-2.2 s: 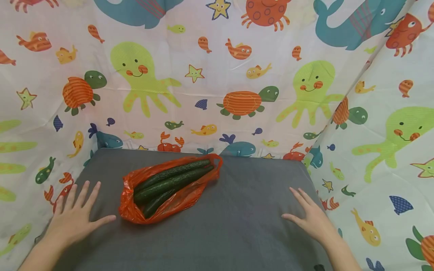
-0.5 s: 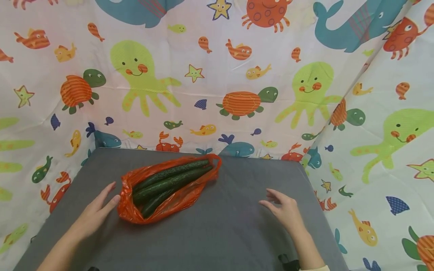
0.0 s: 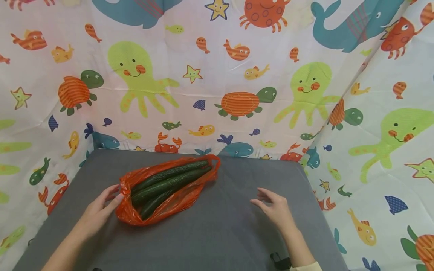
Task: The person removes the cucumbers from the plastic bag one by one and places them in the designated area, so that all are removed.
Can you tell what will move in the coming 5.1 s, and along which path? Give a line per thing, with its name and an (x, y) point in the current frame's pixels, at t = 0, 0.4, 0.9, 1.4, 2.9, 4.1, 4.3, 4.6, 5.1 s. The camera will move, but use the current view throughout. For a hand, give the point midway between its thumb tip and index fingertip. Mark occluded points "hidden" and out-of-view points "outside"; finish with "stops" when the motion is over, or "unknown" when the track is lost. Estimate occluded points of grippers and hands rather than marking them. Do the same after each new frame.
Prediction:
right hand: (255, 195) (250, 194) (247, 194) (240, 192) (222, 188) (207, 188) (203, 187) (201, 186) (195, 183)

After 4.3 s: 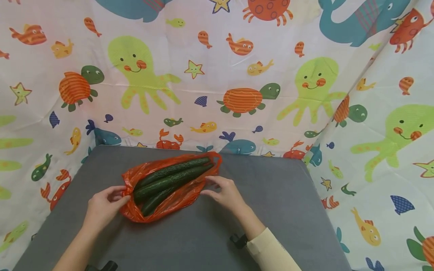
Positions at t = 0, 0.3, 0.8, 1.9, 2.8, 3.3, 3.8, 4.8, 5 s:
right hand: (205, 185) (203, 184) (197, 180) (184, 177) (178, 175) stops

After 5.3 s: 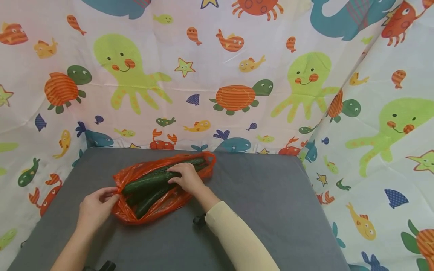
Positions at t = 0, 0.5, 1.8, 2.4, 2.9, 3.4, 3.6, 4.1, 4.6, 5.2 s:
right hand: (170, 175) (169, 175) (162, 175) (173, 176) (187, 177) (199, 177) (203, 177) (211, 176) (221, 176) (233, 178)

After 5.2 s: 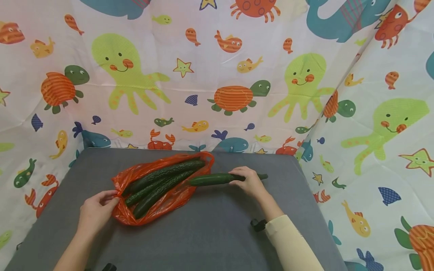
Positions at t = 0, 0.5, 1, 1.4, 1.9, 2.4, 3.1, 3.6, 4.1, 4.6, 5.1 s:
right hand: (231, 178) (240, 176) (247, 176) (252, 173) (252, 169) (254, 164) (254, 164) (252, 163) (251, 162) (250, 158) (243, 157)

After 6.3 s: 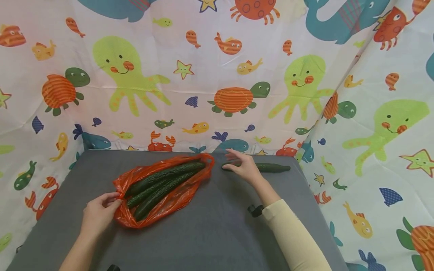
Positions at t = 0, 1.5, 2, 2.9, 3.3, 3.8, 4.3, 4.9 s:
right hand: (226, 158) (189, 166) (178, 168) (173, 171) (173, 171) (173, 170) stops

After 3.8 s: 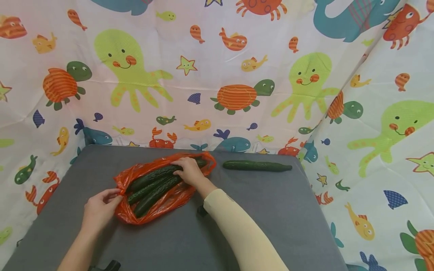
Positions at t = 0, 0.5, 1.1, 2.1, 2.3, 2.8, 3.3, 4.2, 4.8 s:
curved dark green cucumber: (165, 171) (165, 170) (162, 169) (168, 163) (171, 162) (183, 161) (194, 161) (220, 162) (230, 162)
right hand: (174, 167) (174, 167) (171, 167) (178, 162) (182, 160) (193, 160) (206, 159) (229, 161) (237, 162)

